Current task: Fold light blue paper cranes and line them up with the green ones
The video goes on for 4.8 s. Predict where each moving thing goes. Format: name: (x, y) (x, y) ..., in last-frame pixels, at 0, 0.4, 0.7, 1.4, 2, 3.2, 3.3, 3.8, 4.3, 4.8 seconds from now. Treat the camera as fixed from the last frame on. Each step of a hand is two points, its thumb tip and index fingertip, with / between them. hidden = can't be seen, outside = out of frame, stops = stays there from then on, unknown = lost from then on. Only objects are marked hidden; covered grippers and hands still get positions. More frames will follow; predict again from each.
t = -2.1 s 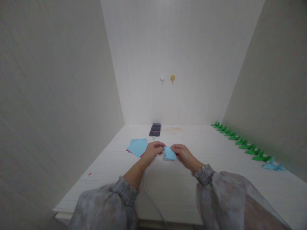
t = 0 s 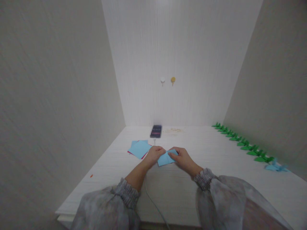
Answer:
right hand: (170, 154)/(169, 156) (170, 152)/(166, 151) (170, 152)/(166, 150) (172, 153)/(167, 152) (170, 151)/(167, 149) (170, 151)/(169, 152) (171, 150)/(170, 151) (171, 151)/(171, 151) (172, 149)/(170, 149) (171, 149)/(169, 152)

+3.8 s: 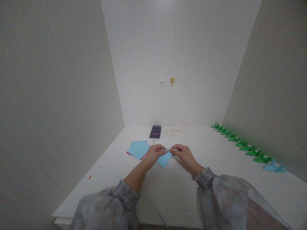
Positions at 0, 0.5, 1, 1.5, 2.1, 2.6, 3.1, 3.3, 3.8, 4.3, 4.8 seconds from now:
folded light blue origami paper: (165, 158) (164, 157) (164, 158) (163, 159) (163, 161) (167, 160) (165, 158) (165, 154) (170, 148) (169, 151) (169, 154)
left hand: (168, 151)/(166, 151) (167, 150)/(165, 150) (167, 151)/(165, 151) (167, 151)/(165, 152) (168, 153)/(166, 154) (166, 152)/(165, 155) (164, 151)/(163, 154) (164, 149)/(163, 151) (164, 142)/(164, 147) (167, 147)/(166, 150) (167, 149)/(167, 152)
right hand: (171, 150)/(171, 151) (172, 148)/(170, 148) (171, 149)/(169, 152) (173, 147)/(172, 151) (169, 152)/(169, 154) (172, 150)/(171, 152) (175, 146)/(175, 149) (172, 147)/(171, 150) (173, 148)/(171, 149) (171, 149)/(172, 139) (171, 149)/(173, 149)

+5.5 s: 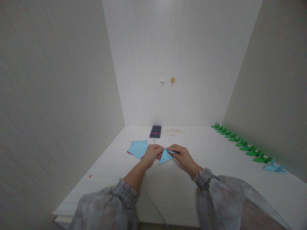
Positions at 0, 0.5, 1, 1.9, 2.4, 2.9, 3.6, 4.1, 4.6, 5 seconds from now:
left hand: (165, 149)/(164, 152) (164, 147)/(163, 151) (165, 147)/(164, 150) (167, 153)/(166, 154) (167, 153)/(166, 154) (168, 155)/(166, 155) (166, 154)/(163, 155) (164, 151)/(161, 152) (168, 153)/(165, 155) (167, 148)/(164, 151)
right hand: (170, 152)/(165, 150) (171, 151)/(167, 152) (171, 150)/(169, 152) (168, 154)/(168, 157) (169, 152)/(169, 157) (168, 154)/(168, 159) (170, 155)/(171, 158) (173, 149)/(173, 154) (170, 151)/(171, 154) (168, 152)/(170, 157)

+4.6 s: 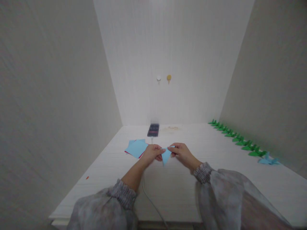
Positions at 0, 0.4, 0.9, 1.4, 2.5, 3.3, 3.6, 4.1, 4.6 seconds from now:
folded light blue origami paper: (166, 155) (166, 150) (166, 149) (167, 147) (169, 148) (165, 149) (165, 148) (170, 152) (166, 151)
left hand: (166, 149)/(163, 152) (165, 145)/(162, 148) (163, 143)/(162, 148) (167, 149)/(164, 152) (166, 146)/(163, 142) (164, 145)/(163, 145) (164, 145)/(163, 145) (169, 149)/(169, 146) (166, 147)/(162, 141)
right hand: (169, 147)/(169, 150) (166, 149)/(168, 153) (167, 149)/(169, 152) (168, 147)/(171, 152) (169, 148)/(173, 152) (166, 149)/(166, 150) (166, 148)/(166, 149) (171, 148)/(167, 146) (170, 149)/(163, 146)

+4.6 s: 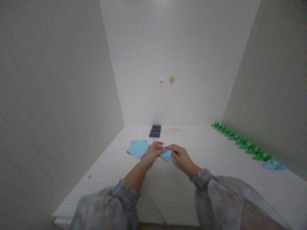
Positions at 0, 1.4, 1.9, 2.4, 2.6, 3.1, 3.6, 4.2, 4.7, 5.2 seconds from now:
folded light blue origami paper: (167, 155) (165, 157) (165, 160) (168, 155) (170, 155) (167, 159) (167, 159) (154, 147) (166, 157) (166, 154)
left hand: (167, 150)/(163, 144) (166, 149)/(162, 144) (165, 151)/(160, 148) (167, 153)/(164, 146) (167, 154)/(163, 145) (167, 150)/(166, 147) (166, 151)/(161, 144) (153, 143)/(147, 142) (165, 149)/(159, 145) (165, 149)/(160, 142)
right hand: (171, 152)/(164, 150) (169, 150)/(168, 155) (167, 152)/(168, 155) (169, 150)/(171, 154) (170, 148)/(172, 152) (167, 153)/(168, 157) (166, 155)/(167, 159) (166, 156)/(167, 160) (167, 153)/(168, 155) (167, 153)/(168, 151)

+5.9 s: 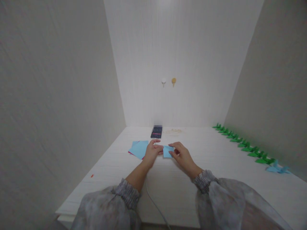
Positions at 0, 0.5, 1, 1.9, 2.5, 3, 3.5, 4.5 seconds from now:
left hand: (165, 147)/(160, 142) (165, 147)/(160, 142) (165, 148)/(161, 143) (165, 147)/(162, 145) (168, 153)/(165, 150) (168, 153)/(163, 152) (168, 151)/(164, 151) (168, 157)/(163, 149)

